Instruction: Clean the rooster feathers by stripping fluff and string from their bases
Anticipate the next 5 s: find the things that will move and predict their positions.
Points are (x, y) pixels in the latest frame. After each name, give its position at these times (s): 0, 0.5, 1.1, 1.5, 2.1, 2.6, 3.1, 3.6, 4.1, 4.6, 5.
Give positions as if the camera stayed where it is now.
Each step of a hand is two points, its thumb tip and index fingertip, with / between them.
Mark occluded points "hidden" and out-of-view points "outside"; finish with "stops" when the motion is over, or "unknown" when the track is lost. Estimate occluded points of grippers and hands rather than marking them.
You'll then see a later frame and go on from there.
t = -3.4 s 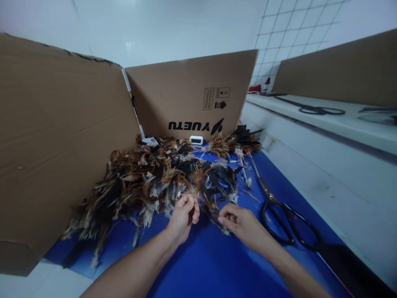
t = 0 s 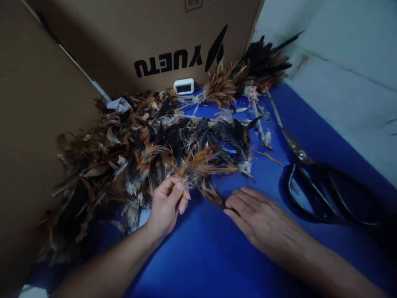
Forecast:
small bunch of brown feathers: (197, 167) (216, 177) (214, 174) (208, 168) (205, 171) (213, 175) (206, 169) (206, 167) (213, 170) (249, 209) (244, 197)
left hand: (184, 183)/(184, 192) (195, 184)/(196, 194) (194, 182)/(197, 192) (192, 182)/(192, 190) (191, 186)/(191, 191) (205, 194)/(203, 199) (196, 189)/(194, 193) (196, 189)/(195, 194) (200, 193)/(199, 197) (232, 227)/(225, 217) (224, 211)/(221, 212)
right hand: (227, 208)/(227, 214) (240, 194)/(228, 190) (234, 192)/(226, 190) (236, 209)/(239, 216) (232, 205)/(234, 194) (239, 202)/(242, 204) (239, 207)/(240, 208) (241, 205)/(245, 197) (250, 195)/(254, 198) (240, 208)/(240, 214) (240, 201)/(239, 204)

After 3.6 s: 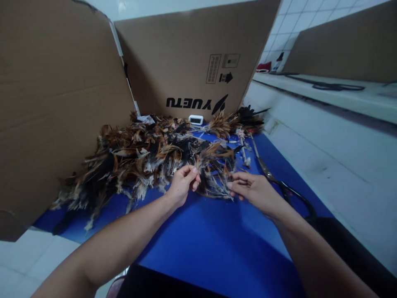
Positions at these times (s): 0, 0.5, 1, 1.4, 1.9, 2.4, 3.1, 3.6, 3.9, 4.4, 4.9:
small bunch of brown feathers: (208, 156) (212, 158) (230, 184) (228, 178) (225, 173) (232, 184) (235, 186) (235, 187) (235, 187) (236, 189) (228, 185)
left hand: (200, 168)/(197, 175) (202, 169)/(199, 177) (218, 188)/(214, 192) (214, 182)/(212, 190) (206, 178)/(206, 185) (211, 183)/(210, 191) (213, 185)/(211, 194) (215, 185)/(211, 193) (216, 185)/(211, 195) (216, 186)/(212, 195) (210, 182)/(207, 189)
right hand: (225, 183)/(229, 184) (231, 174)/(234, 182) (224, 185)/(224, 192) (225, 180)/(225, 184) (231, 174)/(231, 172) (226, 185)/(228, 176) (227, 182)/(227, 179) (226, 185)/(225, 182) (225, 185)/(224, 183) (224, 186)/(227, 180) (251, 161)/(252, 160)

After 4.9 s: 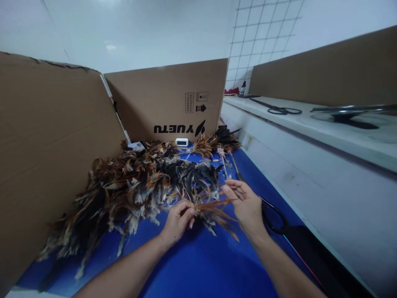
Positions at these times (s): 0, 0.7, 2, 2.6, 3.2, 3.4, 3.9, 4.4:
small bunch of brown feathers: (210, 209) (189, 186) (187, 178) (190, 179) (189, 180) (194, 183) (199, 191) (201, 187)
large black-handled scissors: (262, 207) (262, 207) (247, 192) (232, 193) stops
thin red string: hidden hidden hidden (259, 197) (261, 196) (232, 201) (198, 201) (201, 199)
left hand: (195, 208)/(194, 215) (184, 196)/(182, 203) (186, 193)/(183, 196) (187, 192)/(185, 197) (188, 193)/(186, 197) (191, 194)/(189, 199) (195, 196)/(194, 202) (193, 194)/(194, 199)
right hand: (224, 186)/(226, 183) (229, 192)/(227, 193) (264, 215)/(264, 211) (242, 209)/(244, 208) (263, 198)/(260, 201) (237, 200)/(234, 202) (201, 203)/(201, 208) (208, 201)/(209, 206)

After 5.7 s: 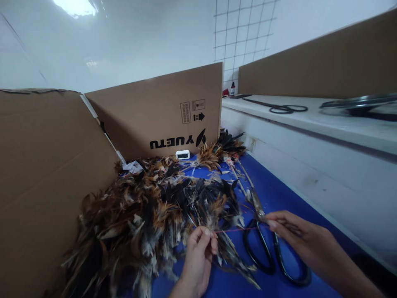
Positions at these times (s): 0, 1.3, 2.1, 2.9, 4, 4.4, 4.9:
small bunch of brown feathers: (213, 214) (230, 232) (239, 240) (237, 243) (226, 229) stops
thin red string: (233, 229) (227, 256) (227, 260) (226, 262) hidden hidden hidden
left hand: (209, 229)/(210, 238) (222, 245)/(226, 256) (221, 250)/(225, 263) (220, 252)/(223, 265) (224, 257)/(227, 256) (218, 247)/(222, 249) (226, 252)/(225, 253)
right hand: (269, 222)/(265, 221) (236, 262)/(232, 270) (229, 250)/(231, 255) (226, 248)/(229, 250) (225, 245)/(231, 257) (227, 243)/(233, 256) (226, 245)/(229, 255)

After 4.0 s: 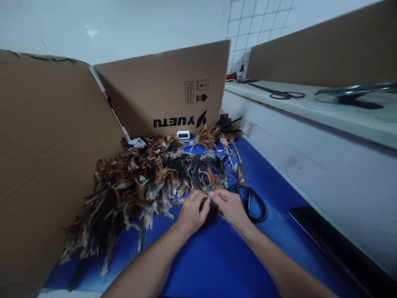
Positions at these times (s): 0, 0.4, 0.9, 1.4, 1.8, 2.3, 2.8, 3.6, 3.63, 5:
small bunch of brown feathers: (212, 184) (209, 184) (210, 184) (210, 183) (210, 184) (209, 185) (208, 186) (203, 187) (203, 187) (205, 193)
left hand: (208, 200)/(210, 201) (204, 195)/(207, 198) (209, 197)/(209, 200) (212, 200)/(212, 210) (208, 197)/(209, 202) (205, 197)/(206, 200) (206, 197)/(206, 201) (209, 205)/(212, 204) (209, 205)/(213, 204) (211, 203)/(210, 206)
right hand: (209, 192)/(213, 202) (211, 191)/(215, 201) (211, 194)/(212, 202) (210, 193)/(209, 200) (210, 195)/(210, 202) (210, 197)/(213, 207) (209, 198)/(214, 207) (209, 202)/(215, 208) (209, 202)/(215, 208) (216, 207)/(218, 211)

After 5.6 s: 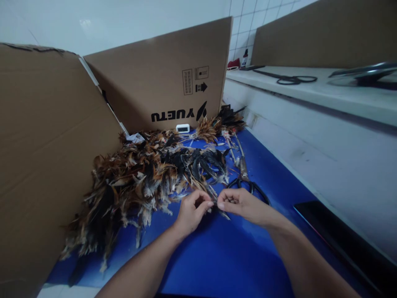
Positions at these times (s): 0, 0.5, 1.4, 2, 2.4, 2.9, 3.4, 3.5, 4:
thin red string: (215, 204) (216, 204) (216, 204) (206, 198) stops
left hand: (212, 202)/(209, 202) (212, 202)/(210, 203) (217, 208)/(215, 211) (208, 197)/(205, 200) stops
right hand: (217, 204)/(221, 209) (218, 202)/(222, 208) (217, 197)/(220, 202) (212, 201)/(207, 196) (212, 200)/(211, 205) (211, 204)/(210, 209) (212, 206)/(209, 201) stops

